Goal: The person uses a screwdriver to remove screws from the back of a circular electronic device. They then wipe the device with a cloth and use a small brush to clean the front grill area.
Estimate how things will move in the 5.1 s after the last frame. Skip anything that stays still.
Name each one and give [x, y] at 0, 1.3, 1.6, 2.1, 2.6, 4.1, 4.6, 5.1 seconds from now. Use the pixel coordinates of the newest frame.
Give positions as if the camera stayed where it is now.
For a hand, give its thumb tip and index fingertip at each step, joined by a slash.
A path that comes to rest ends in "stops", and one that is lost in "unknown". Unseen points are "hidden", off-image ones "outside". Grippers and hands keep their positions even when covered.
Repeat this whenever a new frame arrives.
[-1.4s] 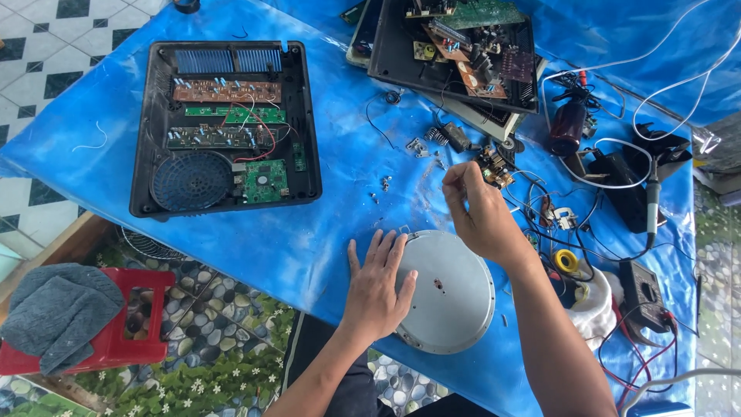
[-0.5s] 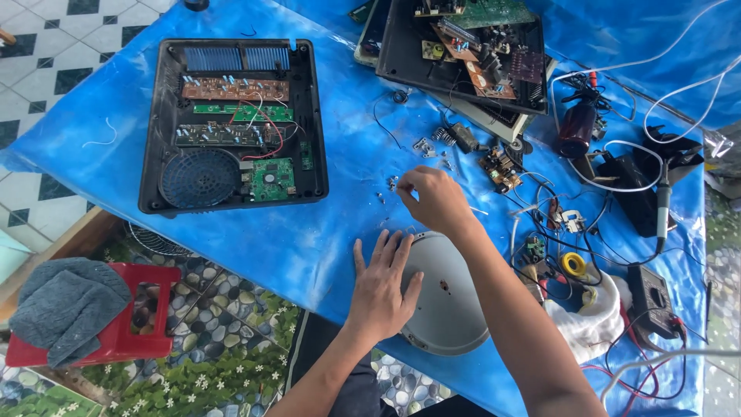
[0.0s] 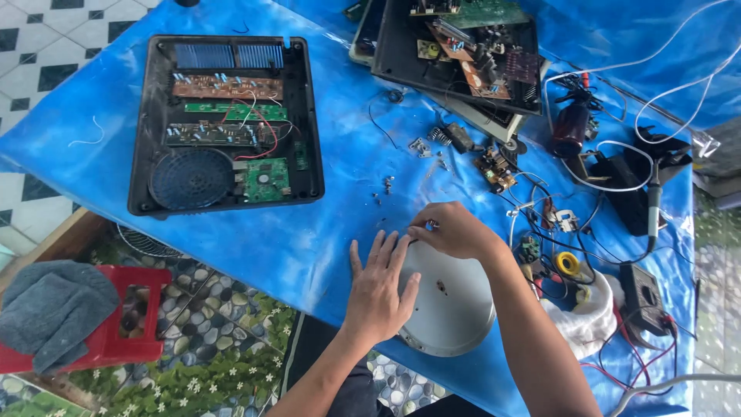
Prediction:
round metal heating plate with spiral coil: [442, 292] [446, 293] [448, 299] [452, 290] [437, 318] [426, 296] [439, 281] [456, 294]
white cloth with yellow trim: [586, 319] [586, 319] [586, 319] [586, 319] [586, 319] [586, 319] [601, 313] [495, 279]
slim clear-handled screwdriver: [433, 226] hidden [530, 317] stops
left hand: [417, 274]/[409, 238] [411, 278]/[399, 242] [399, 265]/[398, 244] [372, 272]/[388, 295] [397, 344]/[397, 345] [380, 271]/[369, 257] [379, 269]/[368, 243] [445, 301]/[426, 275]
right hand: [410, 233]/[409, 231] [454, 273]/[473, 250] [467, 257]/[469, 246] [489, 292]/[495, 251] [488, 321]/[485, 281] [588, 296]/[600, 275] [632, 300]/[630, 296] [493, 291]/[500, 259]

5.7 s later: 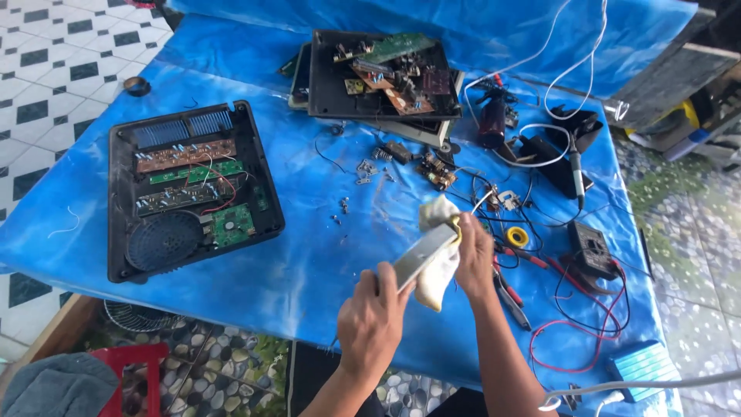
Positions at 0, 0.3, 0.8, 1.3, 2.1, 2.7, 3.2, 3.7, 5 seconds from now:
round metal heating plate with spiral coil: [418, 261] [410, 268] [410, 278] [405, 280] [408, 271] [405, 272] [409, 288] [409, 296] [394, 315]
white cloth with yellow trim: [438, 255] [390, 244] [399, 258] [401, 251] [431, 283] [426, 268] [457, 242] [451, 262] [414, 338]
left hand: [415, 280]/[385, 270] [397, 280]/[383, 281] [412, 291]/[390, 288] [407, 293]/[377, 274] [395, 297]/[370, 279] [398, 297]/[371, 278] [394, 316]/[372, 289] [396, 313]/[378, 293] [396, 320]/[378, 303]
right hand: [463, 219]/[448, 237] [398, 282]/[382, 264] [418, 288]/[400, 273] [435, 274]/[415, 251] [459, 238]/[444, 246] [455, 224]/[432, 221] [466, 229]/[450, 244] [447, 260]/[441, 237] [418, 318]/[400, 284]

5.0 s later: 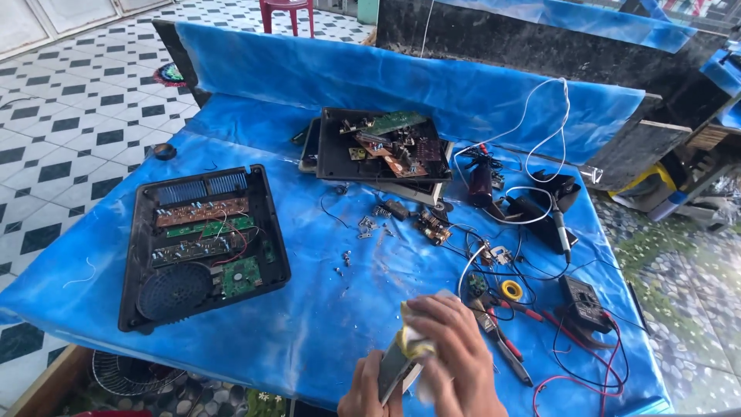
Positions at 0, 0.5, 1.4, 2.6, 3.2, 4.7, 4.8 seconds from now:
round metal heating plate with spiral coil: [397, 363] [419, 347] [437, 358] [412, 359] [430, 352] [431, 356] [421, 354]
white cloth with yellow trim: [419, 349] [450, 350] [467, 347] [474, 312] [456, 346] [478, 339] [468, 334]
left hand: [399, 368]/[382, 350] [391, 371]/[384, 362] [407, 378]/[409, 362] [428, 371]/[391, 332] [422, 373]/[406, 346] [409, 369]/[397, 357] [403, 365]/[388, 355]
right hand: [421, 352]/[404, 322] [474, 294]/[446, 294] [492, 298]/[452, 301] [426, 326]/[417, 331] [469, 302]/[440, 311] [507, 333]/[502, 314] [492, 323]/[487, 307]

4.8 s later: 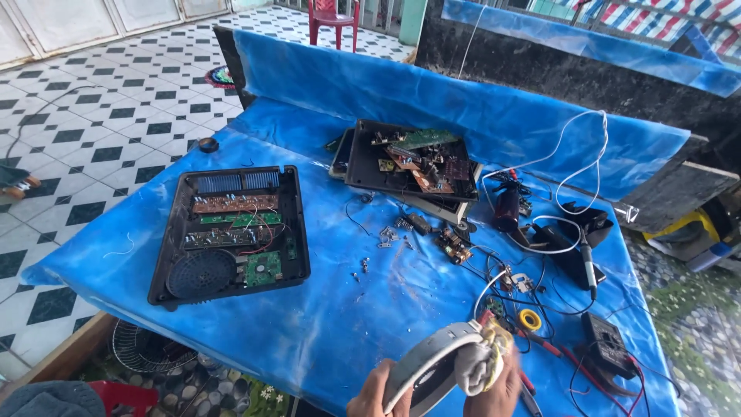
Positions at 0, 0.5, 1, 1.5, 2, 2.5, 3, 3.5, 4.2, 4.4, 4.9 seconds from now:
round metal heating plate with spiral coil: [431, 368] [418, 369] [424, 372] [439, 368] [432, 365] [434, 350] [436, 343] [435, 346] [439, 349] [430, 350] [431, 352]
white cloth with yellow trim: [480, 357] [448, 355] [431, 352] [471, 348] [452, 341] [461, 332] [503, 345] [463, 327] [466, 334] [443, 329] [443, 331]
left hand: [411, 376]/[397, 364] [428, 370]/[409, 347] [433, 374]/[413, 353] [450, 379]/[426, 353] [443, 372]/[414, 346] [442, 355]/[417, 332] [422, 335]/[400, 316] [426, 349]/[406, 326] [435, 354]/[415, 332] [430, 354]/[406, 331] [420, 353]/[400, 328]
right hand: [507, 348]/[502, 332] [471, 340]/[453, 323] [433, 351]/[426, 336] [487, 326]/[465, 321] [474, 332]/[459, 329] [469, 330]/[469, 317] [537, 324]/[534, 315] [482, 295]/[463, 290] [489, 298]/[465, 294] [438, 325]/[433, 313] [448, 341]/[443, 334]

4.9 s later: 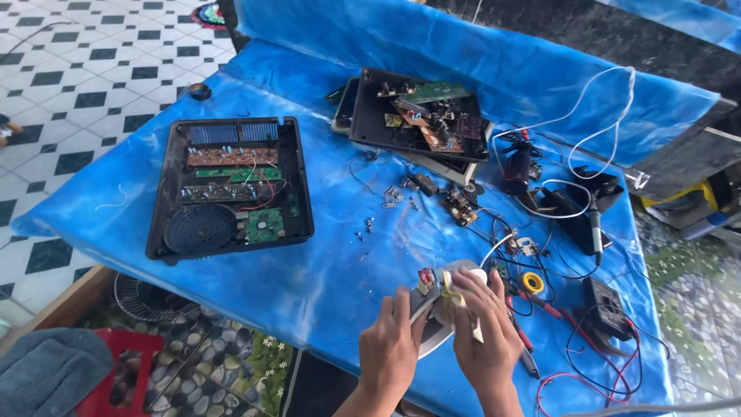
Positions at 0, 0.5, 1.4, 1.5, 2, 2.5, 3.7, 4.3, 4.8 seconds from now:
white cloth with yellow trim: [460, 294] [453, 357] [471, 330] [476, 327] [480, 346] [480, 337] [480, 337] [518, 278] [477, 281]
left hand: [426, 313]/[406, 288] [427, 302]/[407, 283] [410, 311]/[393, 290] [410, 312]/[396, 292] [409, 309]/[396, 293] [413, 314]/[396, 292] [410, 314]/[396, 295] [415, 321]/[398, 299] [412, 326]/[399, 303]
right hand: [459, 303]/[454, 296] [478, 328]/[473, 335] [498, 279]/[477, 271] [508, 276]/[480, 264] [498, 305]/[491, 285] [446, 294]/[437, 279] [506, 290]/[504, 268] [542, 293]/[550, 291] [498, 292]/[491, 278]

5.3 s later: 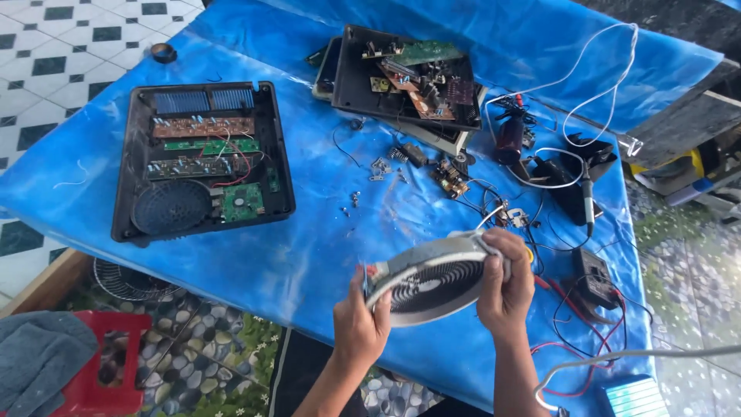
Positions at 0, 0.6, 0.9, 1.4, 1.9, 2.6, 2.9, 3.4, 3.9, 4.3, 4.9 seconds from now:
round metal heating plate with spiral coil: [430, 283] [415, 290] [409, 296] [418, 293] [410, 300] [429, 298] [420, 302] [418, 301] [417, 295] [378, 272] [359, 254]
white cloth with yellow trim: [484, 248] [459, 263] [443, 265] [447, 265] [447, 257] [472, 285] [449, 287] [459, 276] [460, 316] [482, 321] [482, 321]
left hand: [386, 294]/[367, 266] [344, 315]/[320, 290] [420, 324]/[384, 242] [411, 295]/[379, 284] [403, 301]/[375, 286] [418, 301]/[389, 288] [417, 308]/[388, 287] [412, 303]/[384, 293] [408, 296]/[376, 284] [363, 260]/[334, 256] [341, 229]/[316, 245]
right hand: [493, 259]/[486, 243] [458, 274]/[460, 264] [445, 277]/[440, 268] [467, 287]/[457, 264] [444, 294]/[434, 272] [485, 299]/[483, 277] [476, 303]/[461, 288] [484, 295]/[474, 277] [476, 307]/[471, 296] [521, 313]/[528, 299] [517, 298]/[519, 291]

